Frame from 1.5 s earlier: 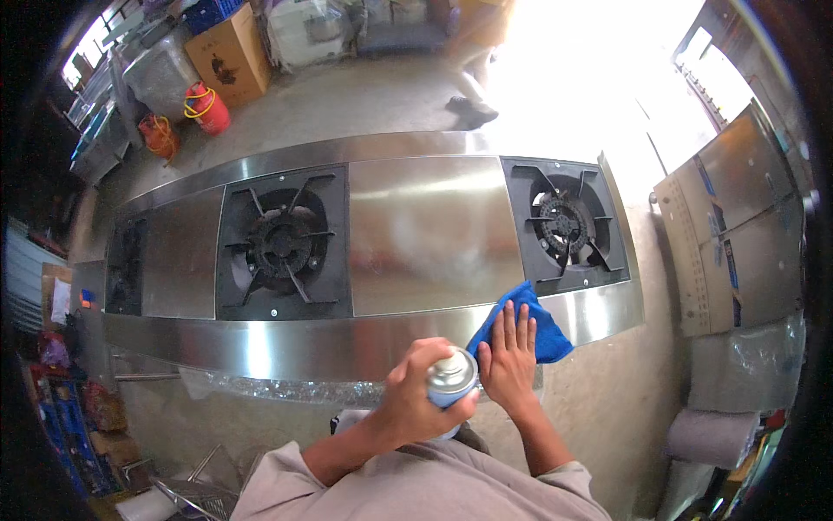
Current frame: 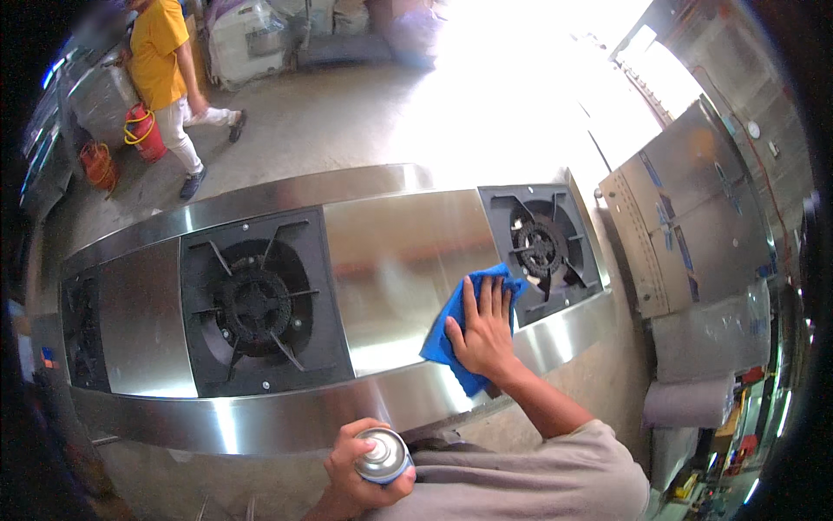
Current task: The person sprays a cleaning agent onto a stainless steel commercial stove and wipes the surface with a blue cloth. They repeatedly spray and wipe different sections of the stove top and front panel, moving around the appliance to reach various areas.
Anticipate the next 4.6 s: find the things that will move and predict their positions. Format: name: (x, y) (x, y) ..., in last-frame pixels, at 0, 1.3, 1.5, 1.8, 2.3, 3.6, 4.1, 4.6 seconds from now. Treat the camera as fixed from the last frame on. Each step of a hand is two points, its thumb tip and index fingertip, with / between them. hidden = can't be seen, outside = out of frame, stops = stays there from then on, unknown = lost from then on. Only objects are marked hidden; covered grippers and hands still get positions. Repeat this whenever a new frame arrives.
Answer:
light blue aerosol spray can: (384, 458) (366, 483) (342, 482) (314, 479) (290, 475) (326, 481) (358, 484) (389, 470)
blue cloth: (471, 326) (411, 327) (380, 193) (387, 319) (366, 239) (386, 333) (386, 350) (398, 313)
left hand: (411, 465)/(369, 439) (400, 486)/(350, 470) (378, 486)/(327, 470) (351, 490)/(295, 465) (327, 489)/(273, 460) (361, 494)/(311, 467) (389, 497)/(344, 471) (420, 477)/(379, 458)
right hand: (446, 321)/(472, 278) (384, 318)/(394, 274) (357, 167)/(374, 144) (365, 317)/(368, 277) (346, 237)/(351, 203) (361, 322)/(367, 283) (362, 354)/(365, 314) (370, 324)/(374, 281)

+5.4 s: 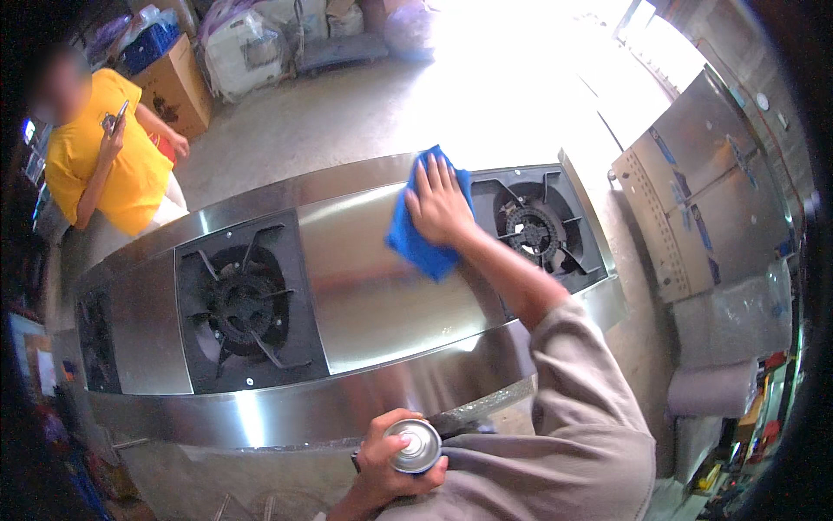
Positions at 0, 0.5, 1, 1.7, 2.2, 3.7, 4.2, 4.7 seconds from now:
light blue aerosol spray can: (413, 447) (422, 451) (424, 472) (408, 484) (223, 501) (105, 394) (132, 451) (121, 445)
blue cloth: (428, 216) (442, 257) (447, 266) (442, 238) (447, 320) (321, 486) (176, 414) (181, 267)
left hand: (446, 456)/(403, 435) (453, 458)/(411, 439) (453, 472)/(414, 462) (443, 481)/(395, 475) (217, 482)/(177, 468) (99, 369)/(84, 348) (143, 448)/(116, 418) (135, 453)/(111, 426)
right hand: (410, 193)/(425, 162) (422, 238)/(439, 201) (423, 244)/(443, 207) (416, 225)/(431, 197) (438, 297)/(442, 275) (335, 515)/(340, 472) (169, 411)/(173, 383) (168, 271)/(176, 241)

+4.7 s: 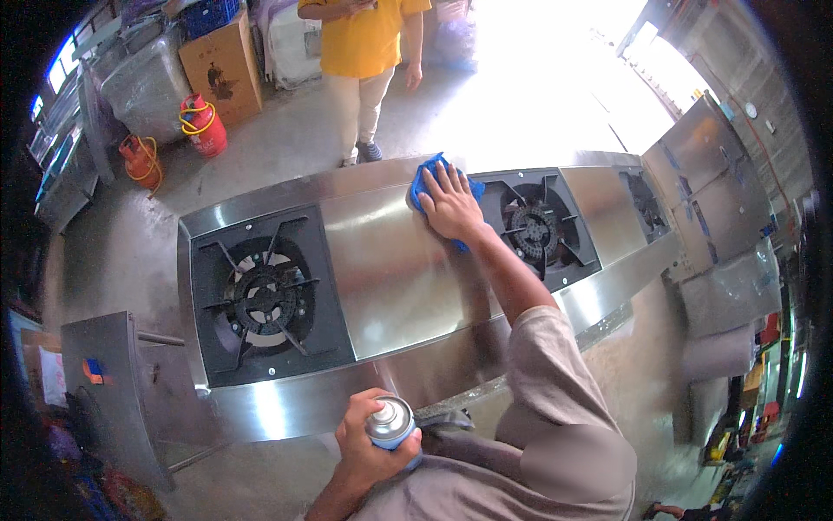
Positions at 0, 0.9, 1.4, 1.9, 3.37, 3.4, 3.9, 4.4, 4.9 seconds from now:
light blue aerosol spray can: (393, 430) (394, 415) (383, 428) (365, 442) (349, 467) (351, 467) (358, 465) (374, 456) (427, 436)
blue cloth: (444, 193) (452, 203) (422, 200) (408, 230) (365, 298) (370, 315) (377, 310) (380, 302) (388, 242)
left hand: (418, 429)/(379, 402) (423, 425)/(384, 395) (417, 436)/(375, 408) (400, 453)/(358, 425) (384, 477)/(339, 450) (385, 479)/(340, 451) (391, 476)/(348, 449) (404, 466)/(362, 440) (455, 451)/(423, 418)
right hand: (425, 196)/(430, 169) (425, 212)/(438, 174) (405, 214)/(407, 182) (387, 245)/(391, 209) (344, 292)/(339, 254) (354, 326)/(345, 286) (358, 322)/(350, 283) (363, 314)/(358, 274) (368, 246)/(374, 208)

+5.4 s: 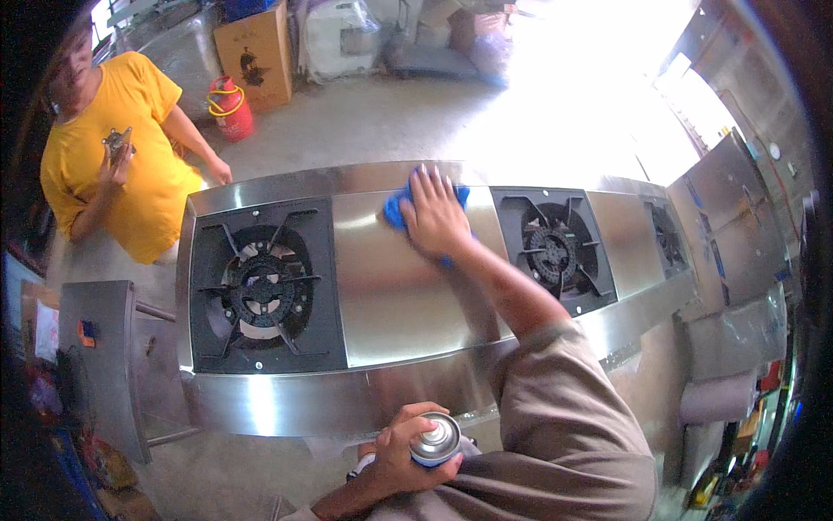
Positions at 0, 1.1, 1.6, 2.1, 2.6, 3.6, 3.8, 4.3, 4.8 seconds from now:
light blue aerosol spray can: (435, 440) (466, 446) (446, 465) (286, 503) (190, 487) (112, 313) (115, 298) (125, 379) (216, 469)
blue cloth: (424, 208) (479, 263) (451, 213) (463, 249) (327, 404) (278, 404) (256, 415) (364, 397) (542, 347)
left hand: (463, 454)/(435, 420) (488, 468)/(466, 429) (472, 478)/(446, 449) (311, 503)/(262, 481) (202, 487)/(166, 458) (114, 314)/(117, 274) (119, 305)/(124, 268) (126, 394)/(132, 355) (216, 478)/(199, 425)
right hand: (404, 203)/(419, 173) (462, 267)/(477, 230) (432, 205)/(445, 174) (444, 234)/(454, 212) (316, 405)/(318, 376) (269, 398)/(306, 404) (247, 399)/(276, 406) (354, 380)/(393, 372) (532, 333)/(561, 321)

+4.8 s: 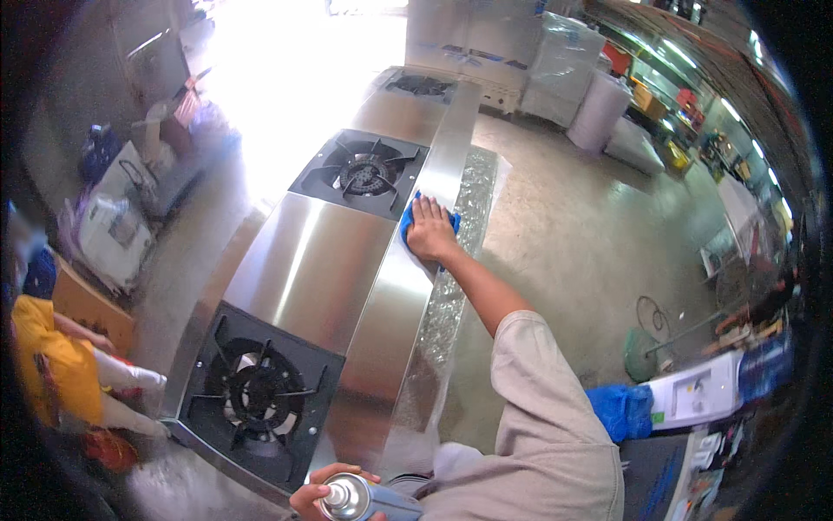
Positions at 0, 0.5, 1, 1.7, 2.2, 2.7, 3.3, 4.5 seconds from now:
light blue aerosol spray can: (371, 501) (438, 308) (464, 298) (503, 259) (495, 160) (502, 168) (536, 339) (573, 447)
blue cloth: (428, 223) (455, 135) (457, 135) (444, 166) (469, 103) (468, 101) (450, 174) (382, 399)
left hand: (384, 511)/(318, 483) (453, 323)/(396, 314) (487, 309)/(429, 307) (520, 274)/(488, 243) (512, 172)/(486, 149) (517, 181)/(492, 155) (556, 332)/(526, 332) (587, 427)/(562, 457)
right hand: (412, 224)/(419, 199) (445, 132)/(448, 120) (445, 135)/(448, 121) (433, 167)/(433, 148) (463, 98)/(465, 90) (458, 97)/(459, 89) (438, 175)/(430, 156) (376, 419)/(340, 400)

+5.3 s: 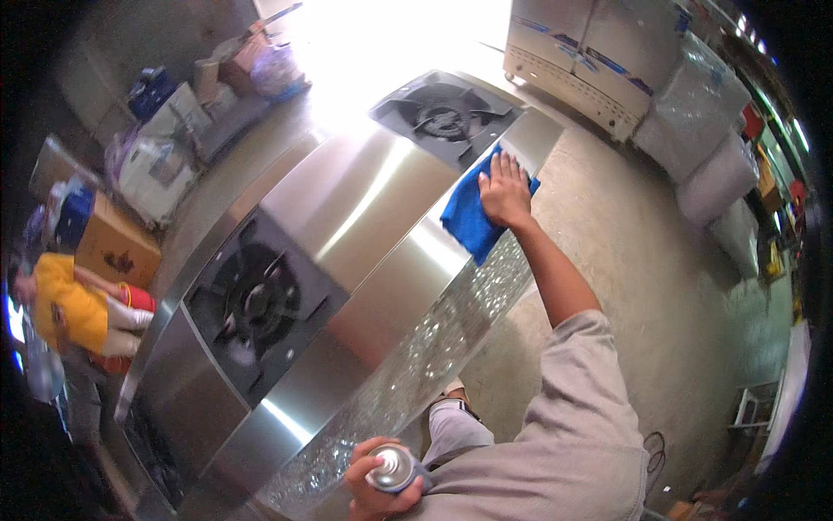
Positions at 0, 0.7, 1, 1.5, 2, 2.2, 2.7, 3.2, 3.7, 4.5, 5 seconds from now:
light blue aerosol spray can: (396, 472) (546, 247) (570, 216) (562, 202) (562, 214) (545, 237) (506, 324) (446, 410) (375, 461) outside outside
blue cloth: (484, 208) (528, 179) (581, 308) (568, 365) (562, 367) (563, 377) (540, 437) (535, 480) (516, 476) (419, 484) outside
left hand: (420, 476)/(380, 454) (549, 246)/(545, 205) (576, 196)/(568, 167) (573, 179)/(563, 152) (575, 192)/(563, 162) (557, 210)/(546, 181) (529, 293)/(509, 261) (464, 381)/(433, 359) (381, 437)/(342, 424) (250, 520)/outside outside
right hand: (483, 174)/(499, 153) (556, 181)/(553, 168) (593, 306)/(589, 294) (579, 365)/(577, 354) (573, 366)/(572, 353) (573, 377)/(572, 362) (553, 436)/(553, 420) (549, 478)/(548, 463) (529, 472)/(523, 460) (422, 479)/(407, 466) outside/(307, 517)

